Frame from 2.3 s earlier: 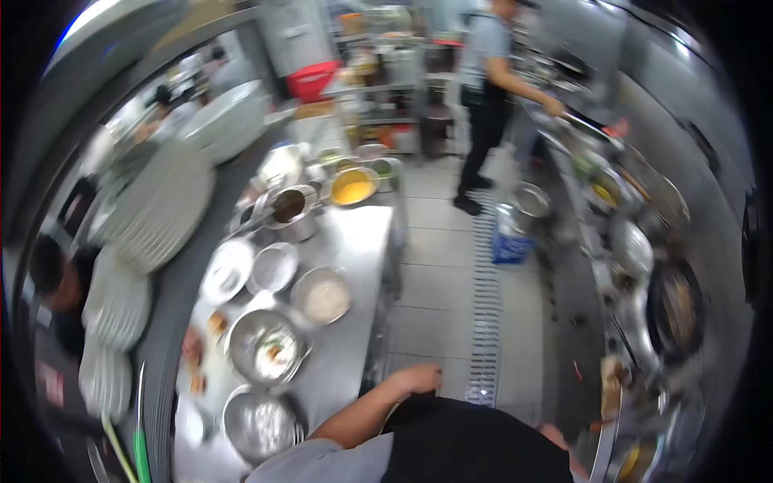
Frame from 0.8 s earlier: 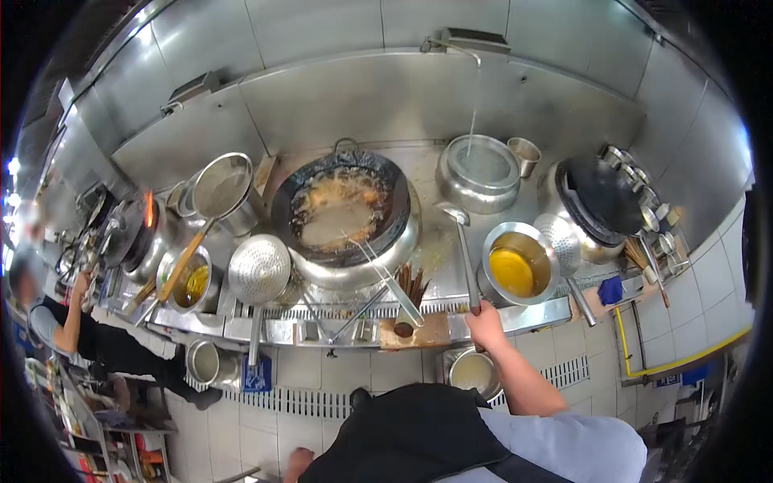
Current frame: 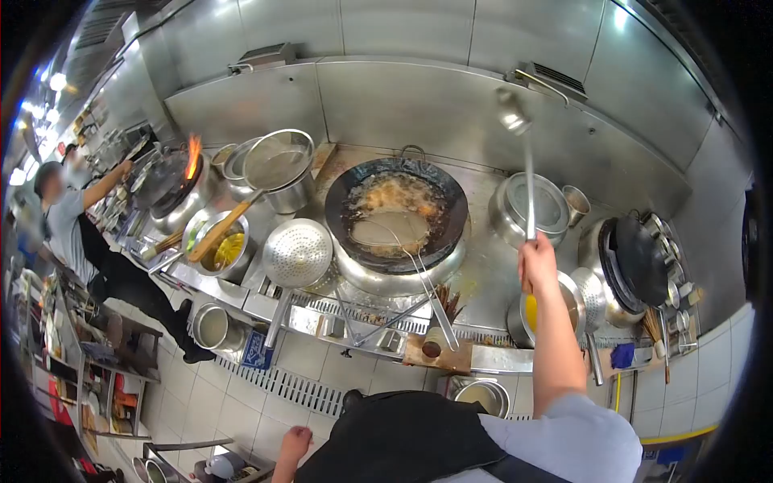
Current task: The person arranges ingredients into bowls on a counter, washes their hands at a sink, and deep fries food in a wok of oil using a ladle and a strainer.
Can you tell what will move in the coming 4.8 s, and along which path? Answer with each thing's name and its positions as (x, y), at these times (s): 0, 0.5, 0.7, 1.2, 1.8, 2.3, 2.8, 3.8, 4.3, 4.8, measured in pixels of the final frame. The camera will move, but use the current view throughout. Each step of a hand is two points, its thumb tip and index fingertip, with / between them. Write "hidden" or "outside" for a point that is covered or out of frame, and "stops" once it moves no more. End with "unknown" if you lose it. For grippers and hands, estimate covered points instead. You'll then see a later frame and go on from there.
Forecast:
long steel ladle with wooden grip: (528, 181) (429, 218) (442, 217) (451, 238) (447, 250) (456, 205) (449, 239) (448, 255) (425, 201) (414, 210)
wire-handled mesh strainer: (417, 262) (417, 262) (417, 262) (398, 262) (355, 258) (356, 257) (357, 261) (354, 265) (351, 262) (344, 260)
left hand: (309, 430)/(308, 433) (425, 351)/(424, 345) (443, 331)/(441, 335) (415, 317)/(400, 299) (326, 305)/(323, 279) (334, 305)/(329, 279) (330, 300)/(335, 274) (330, 305)/(331, 281) (326, 309)/(330, 279) (314, 304)/(320, 275)
right hand: (524, 239)/(526, 239) (456, 262)/(457, 252) (474, 278)/(473, 267) (489, 296)/(490, 290) (483, 310)/(481, 305) (473, 253)/(476, 252) (471, 269)/(467, 272) (470, 306)/(472, 307) (440, 236)/(445, 238) (431, 239)/(433, 243)

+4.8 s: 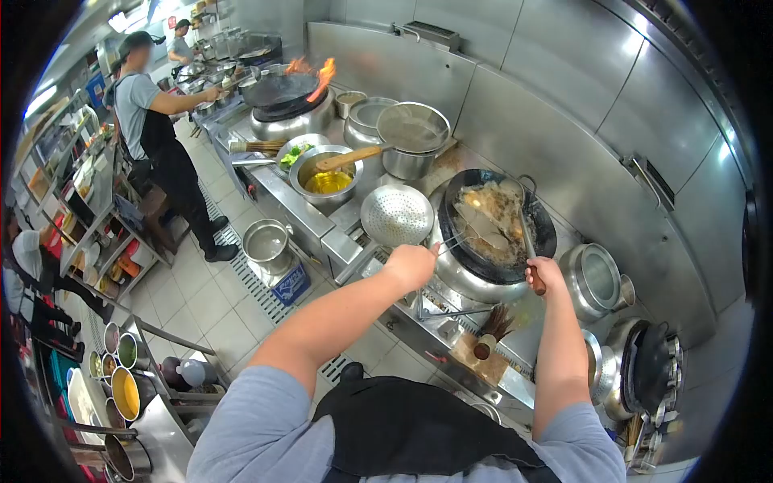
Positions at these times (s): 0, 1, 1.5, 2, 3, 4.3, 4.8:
long steel ladle with wooden grip: (525, 229) (536, 231) (522, 214) (521, 232) (538, 236) (521, 236) (529, 233)
left hand: (420, 264)/(435, 242) (431, 267)/(435, 250) (434, 268)/(438, 251) (433, 274)/(436, 255) (435, 277)/(440, 257) (432, 270)/(437, 251) (430, 273)/(435, 252)
right hand: (529, 259)/(528, 263) (545, 289)/(547, 290) (521, 261)/(524, 261) (532, 288)/(533, 289) (545, 275)/(547, 272) (533, 261)/(527, 263) (538, 255)/(528, 256)

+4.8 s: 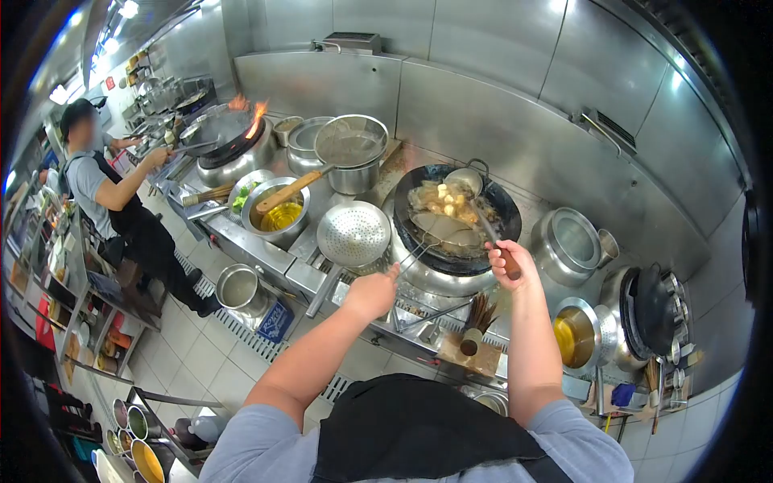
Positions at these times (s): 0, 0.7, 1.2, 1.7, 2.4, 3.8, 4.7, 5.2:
long steel ladle with wooden grip: (484, 221) (486, 221) (480, 210) (471, 227) (472, 229) (500, 239) (515, 232) (545, 247)
right hand: (499, 241)/(490, 244) (522, 265)/(524, 261) (486, 245)/(488, 248) (485, 239)/(477, 245) (496, 254)/(484, 257) (522, 264)/(508, 264) (532, 273)/(535, 272) (579, 296)/(579, 287)

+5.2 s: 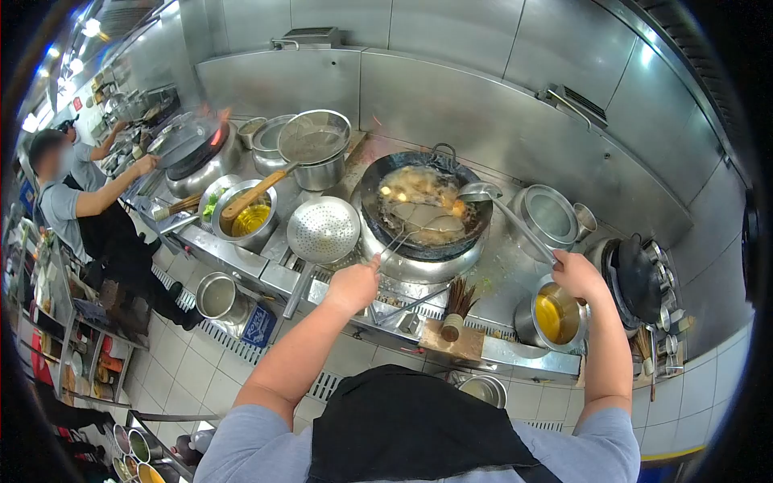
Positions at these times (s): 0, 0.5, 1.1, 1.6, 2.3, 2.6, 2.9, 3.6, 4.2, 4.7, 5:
long steel ladle with wooden grip: (517, 226) (511, 224) (502, 227) (483, 200) (458, 206) (444, 211) (444, 217) (456, 214) (440, 206) (420, 212) (428, 214)
right hand: (557, 273)/(557, 264) (545, 277)/(544, 267) (545, 266)/(544, 263) (493, 239)/(494, 243) (483, 225)/(479, 229) (473, 229)/(462, 234) (471, 237)/(457, 241) (498, 251)/(499, 247) (464, 244)/(465, 246) (435, 241)/(439, 244) (447, 240)/(446, 242)

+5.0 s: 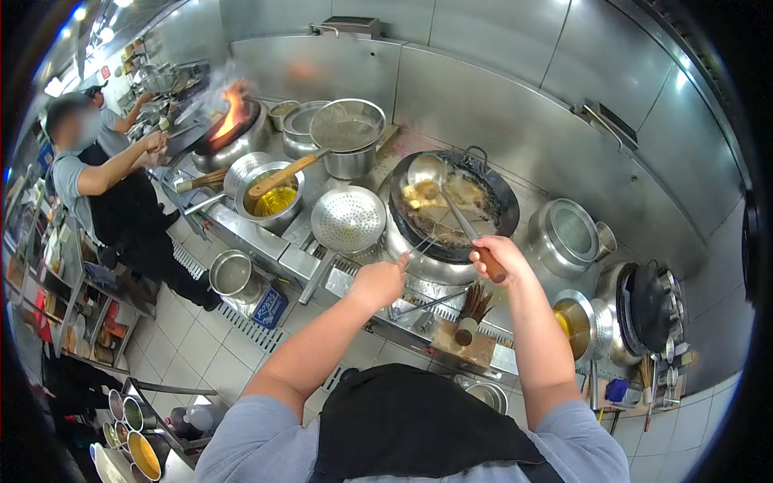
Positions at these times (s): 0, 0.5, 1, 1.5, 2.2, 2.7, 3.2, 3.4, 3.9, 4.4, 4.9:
long steel ladle with wooden grip: (458, 215) (485, 225) (514, 222) (526, 255) (512, 229) (505, 214) (521, 248) (531, 254) (545, 247) (526, 305) (520, 309)
wire-handled mesh strainer: (428, 242) (424, 241) (415, 234) (423, 224) (408, 230) (413, 233) (413, 235) (413, 233) (413, 234) (402, 234) (396, 231)
left hand: (401, 277)/(402, 257) (398, 277)/(397, 258) (387, 271)/(388, 251) (401, 249)/(401, 233) (383, 268)/(383, 247) (386, 276)/(386, 252) (385, 275)/(385, 253) (385, 275)/(386, 252) (387, 275)/(388, 252) (368, 278)/(369, 250) (354, 279)/(342, 256)
right hand: (474, 243)/(473, 245) (528, 279)/(521, 267) (539, 279)/(537, 260) (539, 300)/(538, 290) (511, 276)/(512, 265) (513, 248)/(513, 249) (545, 278)/(534, 278) (551, 287)/(539, 286) (544, 297)/(544, 285) (507, 350)/(514, 342) (493, 363)/(515, 343)

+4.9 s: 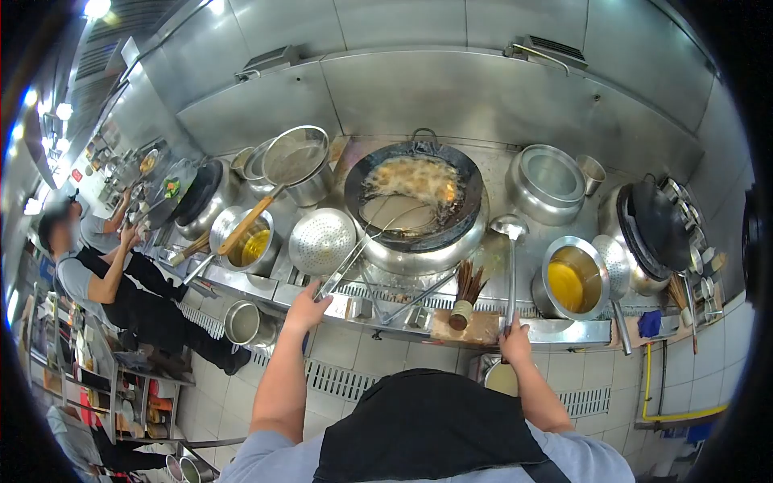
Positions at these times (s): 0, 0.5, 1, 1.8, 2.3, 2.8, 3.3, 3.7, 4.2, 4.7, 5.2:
long steel ladle with wooden grip: (511, 275) (510, 281) (510, 281) (510, 281) (510, 281) (510, 281) (510, 281) (514, 277) (527, 251) (477, 220) (486, 225)
wire-handled mesh strainer: (366, 239) (366, 238) (366, 238) (366, 238) (366, 238) (366, 238) (366, 238) (368, 234) (367, 238) (371, 236) (354, 221)
left hand: (330, 298)/(316, 280) (320, 325)/(310, 318) (356, 381)/(349, 379) (355, 440)/(351, 444) outside (357, 478)/outside (356, 282)/(346, 264) (344, 274)/(343, 246) (344, 272)/(340, 249) (349, 261)/(347, 245) (324, 249)/(325, 232)
right hand: (502, 337)/(519, 311) (511, 345)/(525, 335) (512, 372)/(512, 376) (438, 401)/(436, 398) (429, 354)/(432, 343) (416, 356)/(423, 344) (490, 336)/(499, 315) (504, 347)/(521, 318) (513, 328)/(516, 322) (493, 281)/(493, 278) (513, 293)/(519, 296)

